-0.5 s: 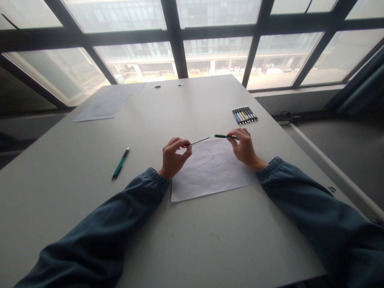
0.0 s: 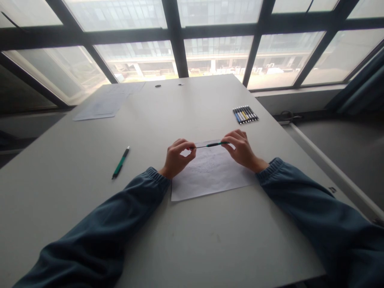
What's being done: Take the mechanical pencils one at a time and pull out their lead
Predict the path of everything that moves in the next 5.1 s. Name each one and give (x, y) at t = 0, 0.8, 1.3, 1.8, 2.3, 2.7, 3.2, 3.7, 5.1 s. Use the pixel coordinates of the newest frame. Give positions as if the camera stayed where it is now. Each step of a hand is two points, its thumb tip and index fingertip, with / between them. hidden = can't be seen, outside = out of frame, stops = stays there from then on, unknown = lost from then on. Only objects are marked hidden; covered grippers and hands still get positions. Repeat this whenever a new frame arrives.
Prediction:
green and black mechanical pencil: (219, 144) (213, 150) stops
left hand: (194, 149)/(196, 149) (201, 153)/(201, 149) (202, 154)/(200, 152) (203, 155)/(200, 153) (203, 156)/(201, 154) (204, 157)/(202, 155) (196, 148)/(194, 157) (202, 154)/(198, 157) (202, 154)/(200, 155)
right hand: (223, 144)/(222, 145) (218, 151)/(217, 152) (218, 152)/(216, 153) (217, 153)/(217, 156) (216, 156)/(217, 154) (215, 157)/(217, 157) stops

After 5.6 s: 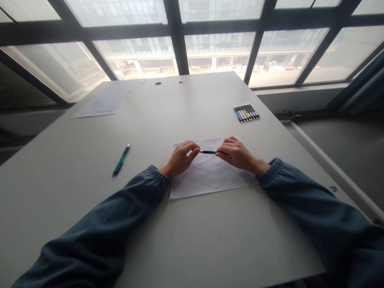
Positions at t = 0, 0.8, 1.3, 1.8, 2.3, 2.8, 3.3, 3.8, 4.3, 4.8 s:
green and black mechanical pencil: (214, 152) (214, 150) (214, 149) (215, 145) (232, 142) (232, 148) (240, 146) (230, 126) (233, 133) (233, 143)
white sheet of paper with scribbles: (211, 169) (211, 169) (211, 169) (211, 169) (211, 169) (211, 169) (211, 169) (217, 169) (221, 167) (221, 167)
left hand: (201, 150)/(200, 153) (203, 152)/(201, 152) (202, 151)/(200, 151) (199, 147)/(197, 149) (194, 144)/(197, 150) (194, 144)/(197, 152) (185, 149)/(196, 148) (201, 161)/(207, 156) (203, 162)/(209, 155) (204, 162)/(210, 154)
right hand: (216, 156)/(218, 156) (216, 155)/(216, 152) (218, 151)/(218, 151) (219, 146)/(221, 145) (241, 124)/(242, 129) (242, 125)/(244, 135) (240, 130)/(234, 130) (244, 118)/(234, 127) (228, 131)/(235, 133) (220, 141)/(222, 143)

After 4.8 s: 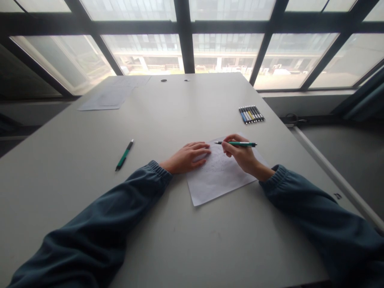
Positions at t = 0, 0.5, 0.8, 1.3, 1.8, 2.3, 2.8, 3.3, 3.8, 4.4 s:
green and black mechanical pencil: (236, 144) (231, 144) (231, 145) (230, 144) (230, 144) (245, 139) (227, 139) (219, 145) (213, 141) (212, 139)
white sheet of paper with scribbles: (223, 168) (223, 168) (223, 168) (223, 168) (223, 168) (220, 169) (214, 171) stops
left hand: (206, 161)/(213, 154) (207, 160)/(214, 153) (206, 161)/(214, 153) (206, 161)/(214, 153) (206, 160)/(214, 153) (204, 161)/(213, 154) (204, 146)/(205, 139) (205, 149)/(204, 146) (201, 145)/(199, 144) (199, 143)/(198, 140)
right hand: (223, 142)/(226, 143) (215, 151)/(220, 156) (214, 153)/(222, 155) (216, 153)/(221, 156) (215, 153)/(221, 155) (235, 133)/(230, 138) (224, 139)/(222, 137) (216, 146)/(213, 144) (230, 131)/(220, 138) (226, 136)/(223, 136)

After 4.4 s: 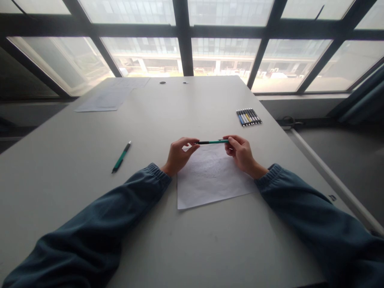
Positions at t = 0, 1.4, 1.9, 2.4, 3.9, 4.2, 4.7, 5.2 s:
green and black mechanical pencil: (213, 142) (220, 125) (232, 124) (234, 120) stops
left hand: (200, 145)/(199, 142) (190, 137)/(187, 135) (197, 143)/(195, 144) (199, 145)/(197, 147) (200, 148)/(197, 149) stops
right hand: (228, 138)/(224, 139) (235, 132)/(233, 134) (240, 131)/(240, 132) (239, 128)/(239, 129) stops

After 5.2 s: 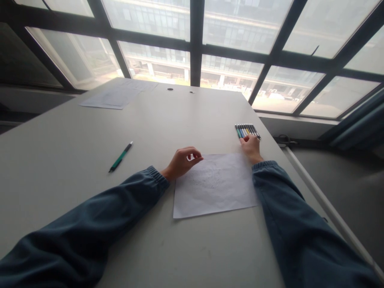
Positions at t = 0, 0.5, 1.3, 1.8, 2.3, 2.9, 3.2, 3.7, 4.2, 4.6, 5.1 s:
green and black mechanical pencil: (121, 158) (121, 158) hidden hidden (209, 160) (222, 157) stops
left hand: (203, 158)/(200, 159) (199, 150)/(199, 158) (143, 139)/(136, 137) (135, 151)/(130, 150) (199, 145)/(194, 143) (207, 157)/(201, 156) (204, 156)/(203, 151) stops
right hand: (241, 139)/(242, 141) (234, 159)/(230, 159) (231, 161)/(230, 164) (231, 160)/(231, 164) (233, 156)/(232, 160) (233, 159)/(232, 157) (235, 156)/(235, 154) stops

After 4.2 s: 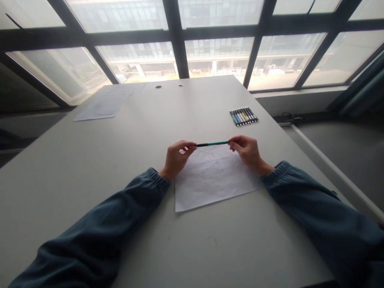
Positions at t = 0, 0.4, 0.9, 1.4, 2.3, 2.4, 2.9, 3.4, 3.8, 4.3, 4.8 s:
left hand: (196, 147)/(196, 145) (197, 147)/(196, 146) (197, 147)/(196, 146) (197, 146)/(196, 146) (197, 146)/(196, 148) (197, 146)/(196, 148) (197, 146)/(196, 149) (196, 146)/(196, 150) (196, 145)/(196, 152) stops

